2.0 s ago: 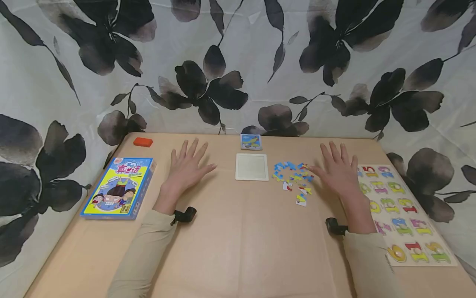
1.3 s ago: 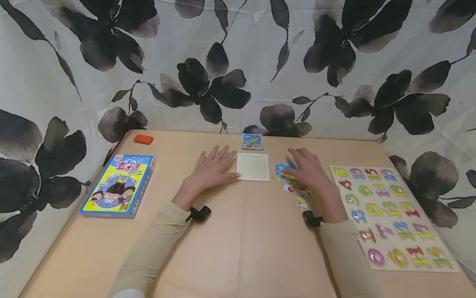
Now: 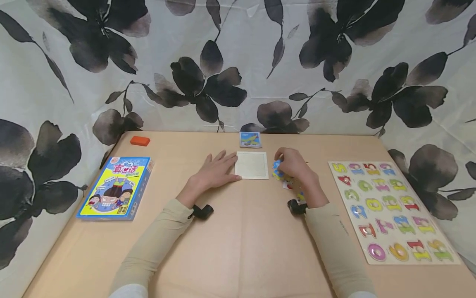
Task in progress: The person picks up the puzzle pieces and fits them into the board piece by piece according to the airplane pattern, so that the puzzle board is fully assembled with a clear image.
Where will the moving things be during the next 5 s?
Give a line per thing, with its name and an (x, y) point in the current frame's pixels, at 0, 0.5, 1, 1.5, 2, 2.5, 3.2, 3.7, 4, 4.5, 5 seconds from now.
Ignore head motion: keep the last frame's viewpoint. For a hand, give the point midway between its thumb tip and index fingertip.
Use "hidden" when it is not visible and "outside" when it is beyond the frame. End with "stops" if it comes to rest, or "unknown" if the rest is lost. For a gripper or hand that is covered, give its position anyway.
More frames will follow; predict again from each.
blue sky corner puzzle piece: (277, 164) (268, 157) (250, 158) (240, 158) stops
right hand: (277, 164) (268, 156) (250, 154) (241, 155) (242, 154) (243, 155) (243, 157) (243, 157) (248, 159) (284, 159) (292, 167)

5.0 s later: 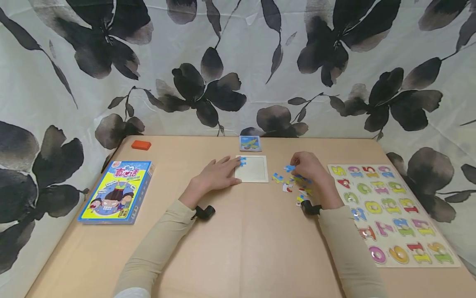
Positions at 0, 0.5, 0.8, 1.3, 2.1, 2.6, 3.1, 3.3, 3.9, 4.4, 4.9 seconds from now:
blue sky edge puzzle piece: (290, 168) (289, 168) (276, 165) (255, 163) (248, 161) (248, 161) (250, 160) stops
right hand: (291, 170) (291, 168) (279, 164) (257, 159) (250, 157) (251, 158) (254, 159) (256, 159) (282, 156) (301, 167) (302, 170)

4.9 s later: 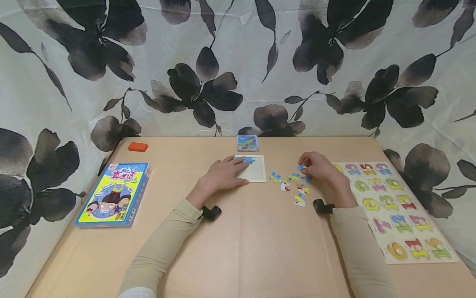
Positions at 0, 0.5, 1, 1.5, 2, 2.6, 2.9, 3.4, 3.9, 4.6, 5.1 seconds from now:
airplane tail corner puzzle piece: (302, 167) (305, 170) (305, 170) (293, 164) (264, 162) (258, 161) stops
left hand: (247, 172) (247, 173) (247, 172) (247, 172) (247, 172) (247, 172) (247, 172) (247, 172) (241, 170) (235, 172) (236, 172)
right hand: (300, 169) (304, 169) (303, 173) (294, 162) (264, 158) (257, 157) (257, 158) (256, 160) (257, 161) (259, 160) (267, 163)

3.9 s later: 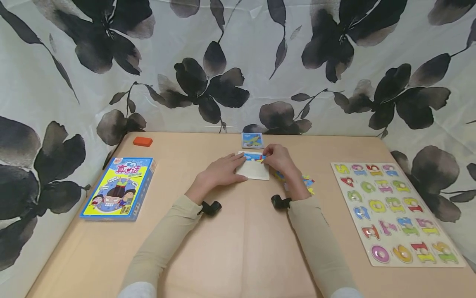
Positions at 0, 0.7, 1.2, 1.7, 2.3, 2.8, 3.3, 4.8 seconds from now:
blue and yellow airplane nose puzzle piece: (280, 175) (280, 175) (280, 175) (278, 173) (264, 162) (252, 165) (245, 164) (245, 163)
right hand: (262, 159) (264, 158) (272, 161) (277, 176) (263, 162) (254, 162) (247, 163) (247, 164)

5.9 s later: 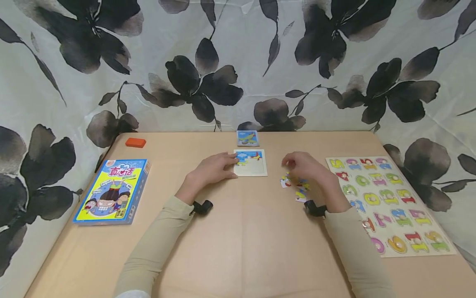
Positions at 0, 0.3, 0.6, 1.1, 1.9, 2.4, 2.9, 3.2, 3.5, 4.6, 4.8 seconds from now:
yellow airplane body puzzle piece: (292, 175) (291, 175) (291, 176) (287, 171) (254, 165) (247, 164) (245, 163) (245, 163) stops
right hand: (284, 170) (290, 177) (291, 177) (288, 169) (253, 159) (247, 158) (247, 158) (248, 158) (248, 159) (252, 163) (254, 162)

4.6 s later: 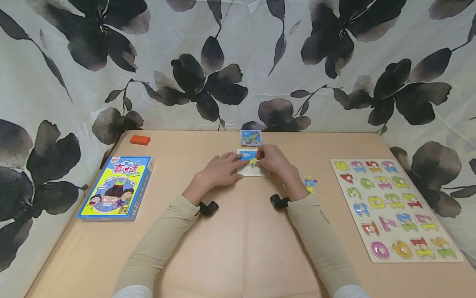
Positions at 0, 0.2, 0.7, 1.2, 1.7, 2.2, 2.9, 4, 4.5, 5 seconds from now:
blue airplane wing edge puzzle piece: (311, 182) (311, 182) (311, 182) (311, 182) (313, 183) (308, 175) (288, 161) (264, 164) stops
right hand: (256, 163) (257, 162) (291, 165) (306, 180) (314, 182) (310, 178) (287, 167) (259, 157) (260, 159) (263, 159)

